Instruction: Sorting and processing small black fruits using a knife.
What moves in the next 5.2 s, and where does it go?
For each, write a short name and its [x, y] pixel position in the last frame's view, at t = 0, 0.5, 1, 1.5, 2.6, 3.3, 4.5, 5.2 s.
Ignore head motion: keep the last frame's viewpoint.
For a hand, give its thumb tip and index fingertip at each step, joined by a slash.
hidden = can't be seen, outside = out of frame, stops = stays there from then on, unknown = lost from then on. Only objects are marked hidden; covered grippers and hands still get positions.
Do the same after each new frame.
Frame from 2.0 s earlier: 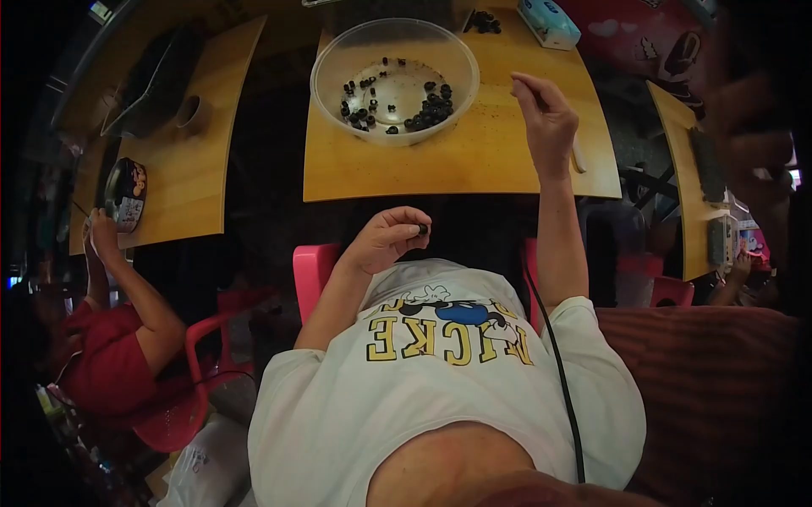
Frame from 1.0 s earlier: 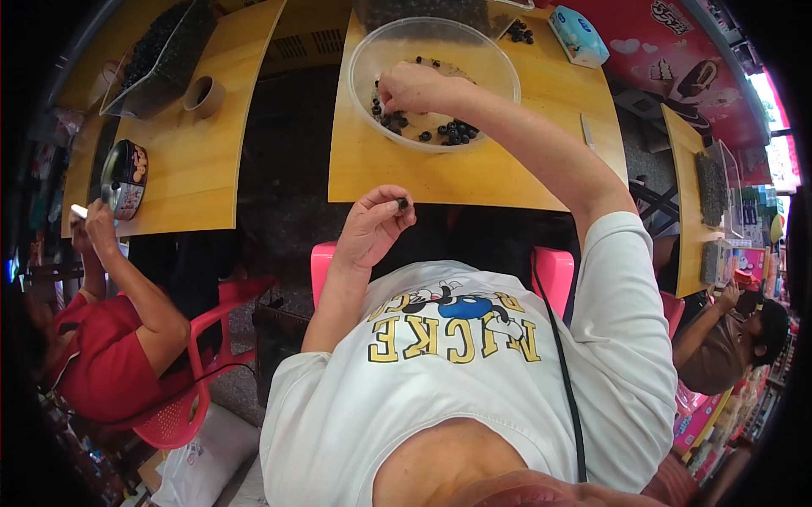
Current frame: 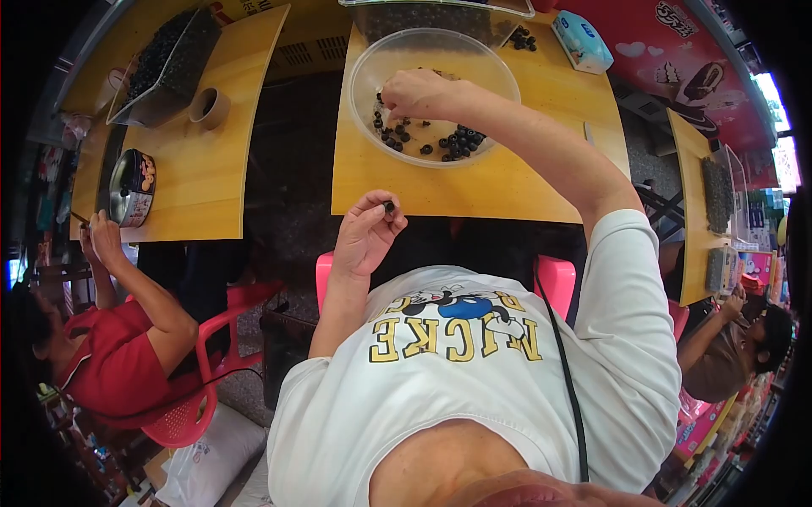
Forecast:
small round black fruit: [388, 205] [394, 173] [410, 162] [404, 168] [408, 168] [392, 176] [408, 164] [410, 166]
small black fruit piece: hidden hidden hidden hidden hidden hidden [428, 154] [414, 162]
left hand: [379, 210]/[385, 197] [381, 181]/[385, 162] [396, 171]/[401, 155] [390, 175]/[395, 159] [399, 175]/[406, 159] [381, 185]/[387, 163] [395, 172]/[399, 153] [398, 174]/[401, 158]
right hand: [399, 112]/[401, 110] [419, 115]/[408, 108] [431, 165]/[426, 151] [443, 139]/[433, 121] [422, 168]/[413, 158] [433, 96]/[429, 90] [438, 147]/[430, 146] [427, 161]/[423, 156]

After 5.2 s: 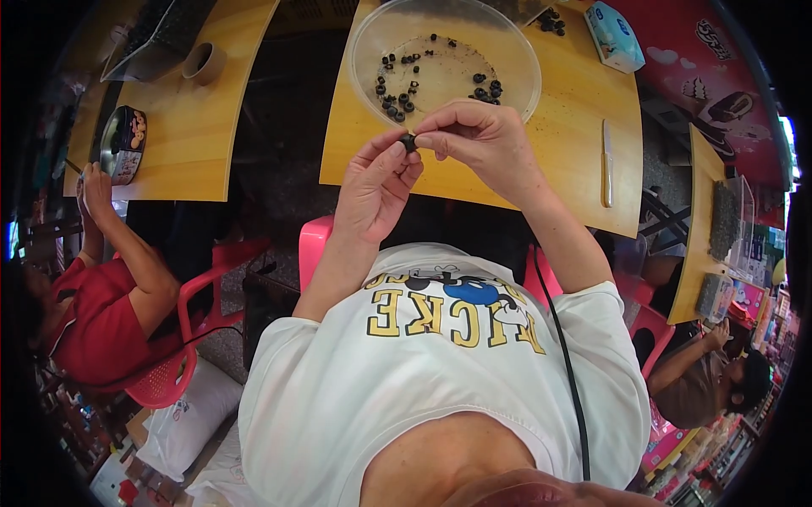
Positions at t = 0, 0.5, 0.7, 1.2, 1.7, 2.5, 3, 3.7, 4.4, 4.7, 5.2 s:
small round black fruit: [407, 142] [410, 142] [411, 148] [416, 168] [421, 159] hidden hidden hidden hidden hidden hidden
small round black fruit: hidden hidden hidden hidden hidden hidden hidden hidden [398, 106] [403, 121] [394, 139]
left hand: [393, 150]/[399, 131] [400, 152]/[402, 132] [400, 157]/[402, 138] [403, 167]/[396, 129] [407, 161]/[403, 142] [410, 173]/[416, 144] [382, 180]/[386, 160] [355, 174]/[359, 163] [376, 133]/[371, 114] [388, 134]/[387, 110] [385, 149]/[386, 130]
right hand: [426, 140]/[423, 134] [429, 141]/[427, 136] [427, 147]/[426, 142] [429, 178]/[412, 156] [433, 167]/[429, 148] [490, 112]/[487, 101] [493, 86]/[500, 85] [411, 86]/[408, 85] [414, 112]/[406, 91] [420, 132]/[419, 109] [424, 105]/[422, 92]

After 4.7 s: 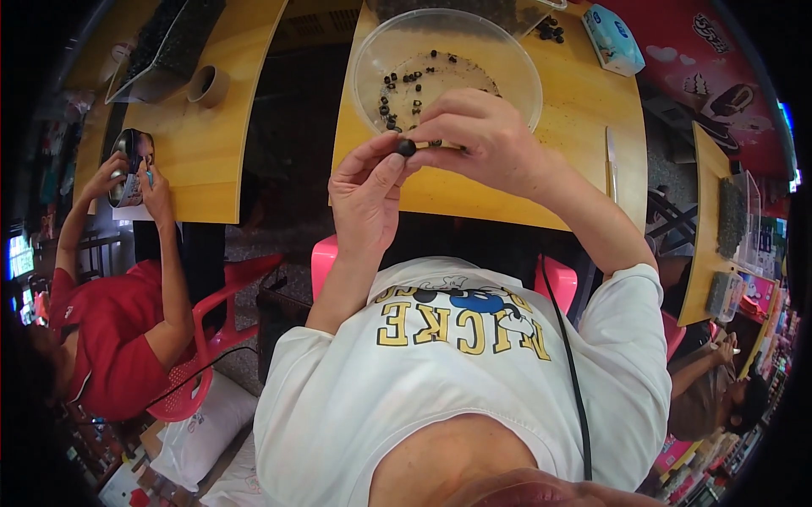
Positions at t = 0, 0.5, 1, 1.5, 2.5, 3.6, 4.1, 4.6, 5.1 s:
small round black fruit: [406, 147] [399, 163] [364, 173] [372, 165] [421, 146] [387, 164] [422, 182] [465, 223] [473, 235]
small black fruit piece: hidden hidden hidden hidden hidden hidden [464, 136] [489, 223] [484, 236]
left hand: [393, 160]/[390, 136] [390, 173]/[390, 154] [357, 183]/[354, 166] [365, 174]/[363, 155] [412, 157]/[411, 138] [378, 174]/[376, 156] [411, 191]/[411, 170] [451, 230]/[455, 212] [459, 237]/[465, 221]
right hand: [423, 157]/[421, 135] [426, 128]/[424, 114] [393, 91]/[397, 84] [399, 85]/[400, 87] [440, 146]/[442, 139] [420, 103]/[422, 98] [477, 135]/[456, 126] [500, 231]/[491, 216] [498, 244]/[494, 234]

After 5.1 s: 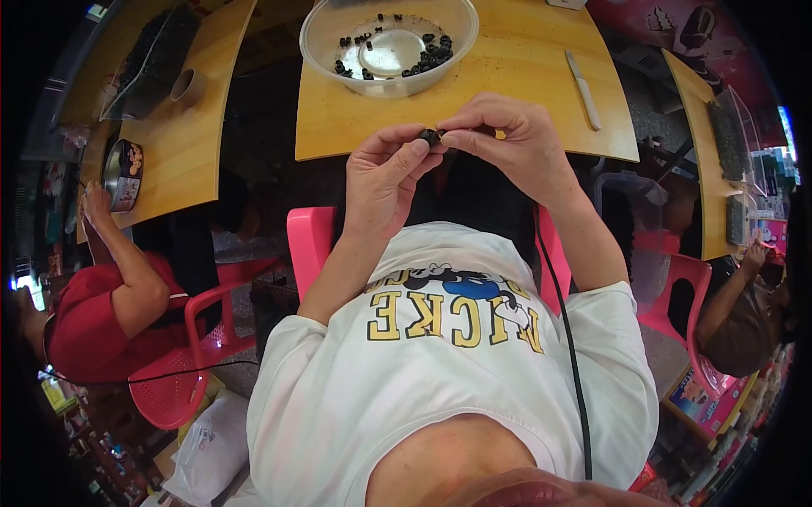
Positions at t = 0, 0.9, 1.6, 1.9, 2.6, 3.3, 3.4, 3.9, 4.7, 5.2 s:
small round black fruit: [429, 137] [436, 143] [442, 173] [448, 186] [439, 151] hidden hidden hidden hidden hidden
small round black fruit: hidden hidden hidden hidden hidden hidden hidden hidden [352, 49] [347, 89]
left hand: [415, 144]/[418, 127] [417, 146]/[427, 131] [432, 168]/[436, 126] [439, 183]/[450, 142] [424, 149]/[430, 126] [155, 460]/[175, 483] [141, 464]/[161, 496] [230, 156]/[297, 138] [337, 81]/[332, 67] [337, 97]/[338, 83]
right hand: [456, 139]/[450, 130] [456, 152]/[454, 138] [455, 183]/[438, 156] [459, 199]/[441, 176] [455, 161]/[455, 144] [446, 32]/[450, 27] [448, 33]/[453, 29] [376, 50]/[377, 48] [368, 53]/[350, 44] [388, 9]/[380, 3]

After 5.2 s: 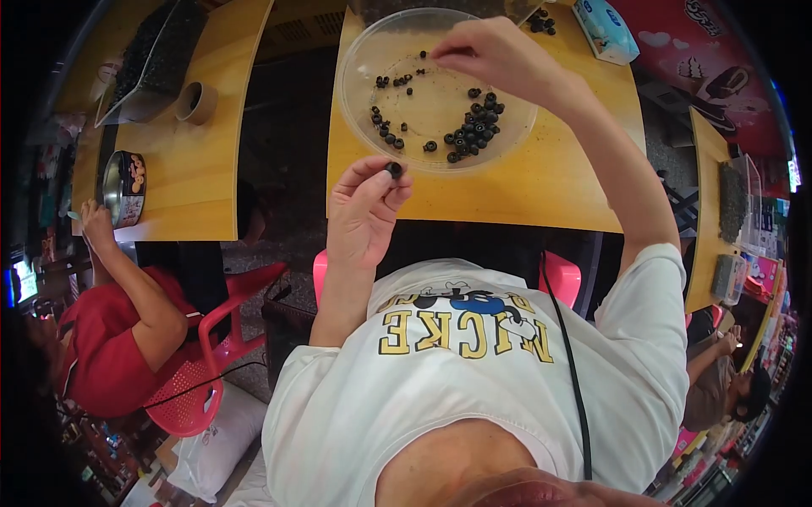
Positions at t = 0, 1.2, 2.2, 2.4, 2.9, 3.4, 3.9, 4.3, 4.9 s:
small round black fruit: [395, 170] [366, 159] [427, 132] [435, 135] [444, 144] [403, 152] [397, 168] [439, 205] [471, 238]
small black fruit piece: [444, 59] [444, 59] [444, 59] [444, 59] [444, 59] [444, 59] [429, 54] [474, 172] [485, 238]
left hand: [383, 178]/[384, 161] [354, 165]/[357, 147] [413, 139]/[419, 115] [420, 142]/[429, 120] [429, 148]/[437, 128] [386, 159]/[396, 134] [378, 178]/[388, 153] [425, 213]/[436, 189] [454, 244]/[463, 226]
right hand: [444, 67]/[434, 55] [409, 103]/[403, 93] [474, 119]/[462, 107] [467, 135]/[460, 130] [463, 150]/[457, 132] [444, 44]/[443, 40] [442, 60]/[438, 52] [489, 169]/[472, 157] [498, 247]/[493, 234]

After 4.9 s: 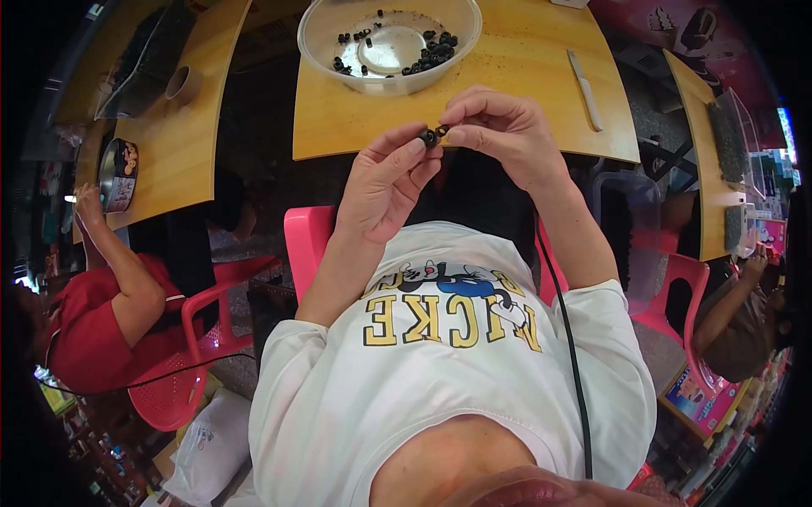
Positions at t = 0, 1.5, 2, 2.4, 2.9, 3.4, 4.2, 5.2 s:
small round black fruit: [429, 137] [434, 142] [443, 172] [449, 188] [423, 136] hidden hidden hidden
left hand: [410, 144]/[418, 125] [423, 148]/[423, 131] [432, 167]/[434, 132] [441, 190]/[450, 154] [408, 135]/[409, 115] [345, 114]/[350, 102] [286, 120]/[289, 112] [324, 72]/[325, 58]
right hand: [456, 135]/[448, 122] [455, 151]/[452, 143] [457, 186]/[440, 164] [458, 202]/[444, 186] [445, 139]/[439, 123] [436, 25]/[438, 21] [352, 56]/[351, 55] [354, 60]/[331, 49]

